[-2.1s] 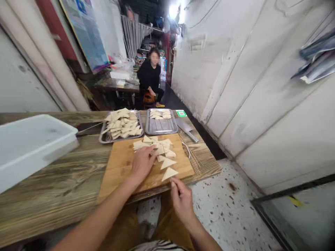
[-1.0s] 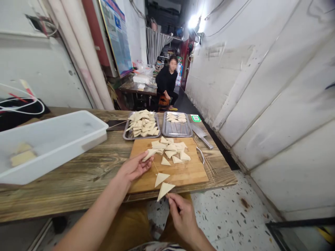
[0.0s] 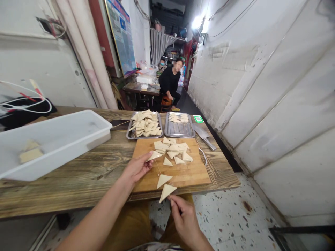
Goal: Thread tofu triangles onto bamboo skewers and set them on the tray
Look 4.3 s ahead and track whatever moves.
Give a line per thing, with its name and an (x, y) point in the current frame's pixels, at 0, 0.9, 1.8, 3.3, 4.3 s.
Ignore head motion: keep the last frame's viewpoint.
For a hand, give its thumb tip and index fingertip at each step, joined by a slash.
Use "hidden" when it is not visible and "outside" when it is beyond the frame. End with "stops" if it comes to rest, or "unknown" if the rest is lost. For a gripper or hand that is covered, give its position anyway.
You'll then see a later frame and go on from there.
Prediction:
bamboo skewer with tofu triangles: (165, 186) (165, 184) (167, 174) (167, 175) (168, 169)
tofu triangle: (155, 155) (158, 157) (160, 153) (163, 158) (163, 159)
left hand: (153, 154)/(153, 153) (157, 156)/(157, 156) (160, 158)/(163, 159) (165, 164)/(166, 165) (169, 171)/(168, 173)
right hand: (173, 203)/(166, 199) (172, 199)/(165, 195) (173, 188)/(166, 185) (172, 187)/(166, 184) (171, 190)/(165, 187)

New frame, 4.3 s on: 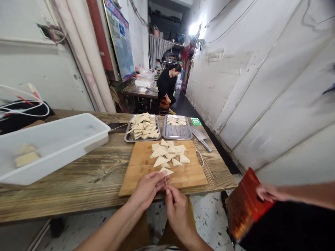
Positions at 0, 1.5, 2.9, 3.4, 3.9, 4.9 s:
bamboo skewer with tofu triangles: (165, 171) (161, 171) (176, 121) stops
tofu triangle: (160, 161) (157, 156) (174, 118) hidden hidden hidden
left hand: (167, 173)/(166, 174) (159, 173)/(161, 169) unknown
right hand: (169, 191)/(162, 188) (170, 194)/(163, 193) (177, 125)/(180, 125) (211, 168)/(214, 170) (211, 166)/(214, 166) (196, 185)/(193, 189)

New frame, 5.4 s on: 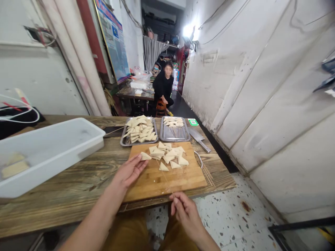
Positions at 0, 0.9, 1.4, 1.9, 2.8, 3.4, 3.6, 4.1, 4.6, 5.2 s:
bamboo skewer: (167, 185) (160, 188) (154, 189) (153, 188) (153, 188) (154, 188) (154, 187) (156, 188) (159, 181) (178, 178)
tofu triangle: (145, 156) (142, 167) (140, 167) (140, 165) (142, 166) (146, 167) (146, 167) (148, 169) (158, 176) (176, 174)
left hand: (142, 157)/(142, 155) (149, 168)/(150, 164) (139, 164)/(141, 160) (137, 163)/(141, 160) (141, 163)/(143, 161) (144, 165)/(146, 163) (145, 166)/(147, 163) (147, 167)/(149, 164) (156, 175)/(159, 172) (169, 167)/(161, 167)
right hand: (175, 198)/(169, 199) (166, 203)/(161, 204) (163, 210)/(158, 209) (164, 213)/(158, 205) (164, 213)/(157, 205) (164, 214)/(158, 205) (163, 214)/(158, 204) (163, 213)/(157, 203) (166, 202)/(160, 196) (183, 198)/(178, 192)

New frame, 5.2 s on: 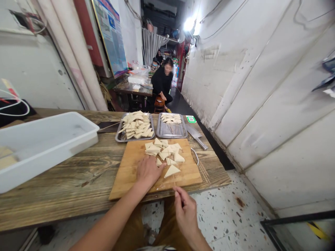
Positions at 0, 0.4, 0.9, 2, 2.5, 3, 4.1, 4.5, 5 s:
bamboo skewer: (173, 175) (171, 178) (152, 184) (150, 184) (151, 184) (152, 183) (178, 174) (189, 174) (180, 176)
tofu triangle: (172, 171) (170, 175) (152, 184) (151, 185) (151, 184) (152, 183) (178, 172) (188, 173) (179, 176)
tofu triangle: (159, 162) (156, 160) (139, 159) (140, 161) (143, 162) (145, 162) (175, 164) (187, 164) (177, 167)
tofu triangle: (170, 162) (170, 162) (170, 162) (170, 162) (170, 162) (170, 162) (170, 162) (170, 165) (161, 166)
left hand: (165, 163)/(157, 164) (161, 163)/(159, 161) (140, 160)/(143, 155) (139, 160)/(141, 158) (141, 160)/(142, 159) (143, 162)/(145, 160) (162, 161)/(163, 158) (167, 165)/(171, 161) (164, 168)/(160, 164)
right hand: (177, 194)/(173, 188) (176, 200)/(171, 194) (163, 210)/(157, 204) (162, 208)/(156, 203) (162, 208)/(155, 203) (162, 207)/(156, 202) (183, 195)/(179, 190) (194, 196)/(189, 191) (185, 198)/(180, 193)

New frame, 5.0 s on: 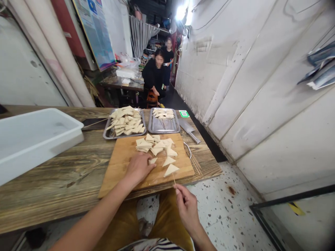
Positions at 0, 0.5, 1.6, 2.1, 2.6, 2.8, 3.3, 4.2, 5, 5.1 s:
bamboo skewer: (172, 170) (161, 173) (164, 175) (179, 169) (178, 168) (175, 167) (174, 169) (149, 180) stops
tofu triangle: (171, 169) (161, 173) (164, 175) (178, 169) (177, 167) (175, 167) (173, 169) (150, 181) stops
tofu triangle: (169, 161) (157, 165) (160, 166) (176, 160) (174, 158) (172, 158) (171, 160) (145, 171) stops
tofu triangle: (153, 161) (147, 165) (134, 160) (130, 160) (130, 160) (130, 160) (130, 160) hidden hidden hidden
tofu triangle: (156, 151) (156, 151) (156, 151) (157, 150) (150, 157) (149, 157) (156, 154) (137, 155) stops
left hand: (156, 163)/(152, 160) (148, 167)/(148, 161) (136, 154)/(137, 154) (153, 154)/(156, 154) (146, 158)/(148, 160) (151, 156)/(142, 158) (158, 158)/(156, 154) (135, 157)/(135, 155) stops
right hand: (178, 191)/(173, 186) (170, 195)/(165, 190) (172, 196)/(167, 192) (184, 190)/(180, 185) (182, 188)/(179, 183) (180, 188)/(177, 183) (179, 190)/(175, 185) (161, 201)/(155, 198) stops

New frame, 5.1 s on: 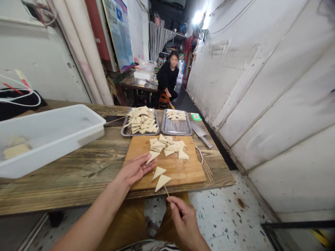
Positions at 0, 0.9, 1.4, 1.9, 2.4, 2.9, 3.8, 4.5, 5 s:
bamboo skewer: (162, 181) (161, 180) (161, 179) (162, 179) (160, 179) (160, 178) (162, 173) (180, 156) (181, 122)
tofu triangle: (162, 181) (161, 181) (162, 181) (162, 180) (161, 179) (160, 179) (162, 173) (181, 156) (181, 123)
tofu triangle: (158, 172) (157, 171) (157, 171) (159, 170) (157, 170) (157, 169) (158, 164) (178, 149) (179, 118)
tofu triangle: (152, 156) (152, 155) (152, 156) (154, 157) (153, 158) (153, 158) (155, 157) (175, 143) (178, 115)
left hand: (150, 157)/(151, 153) (150, 156)/(151, 153) (149, 156)/(151, 154) (152, 159)/(152, 156) (152, 155)/(153, 154) (152, 156)/(153, 154) (151, 153)/(154, 155) (139, 155)/(138, 151) (137, 157)/(137, 152)
right hand: (173, 204)/(167, 199) (172, 204)/(166, 199) (172, 204)/(166, 199) (171, 203)/(165, 198) (170, 203)/(164, 197) (170, 203)/(164, 197) (171, 198)/(166, 192) (188, 174)/(183, 172) (183, 131)/(185, 132)

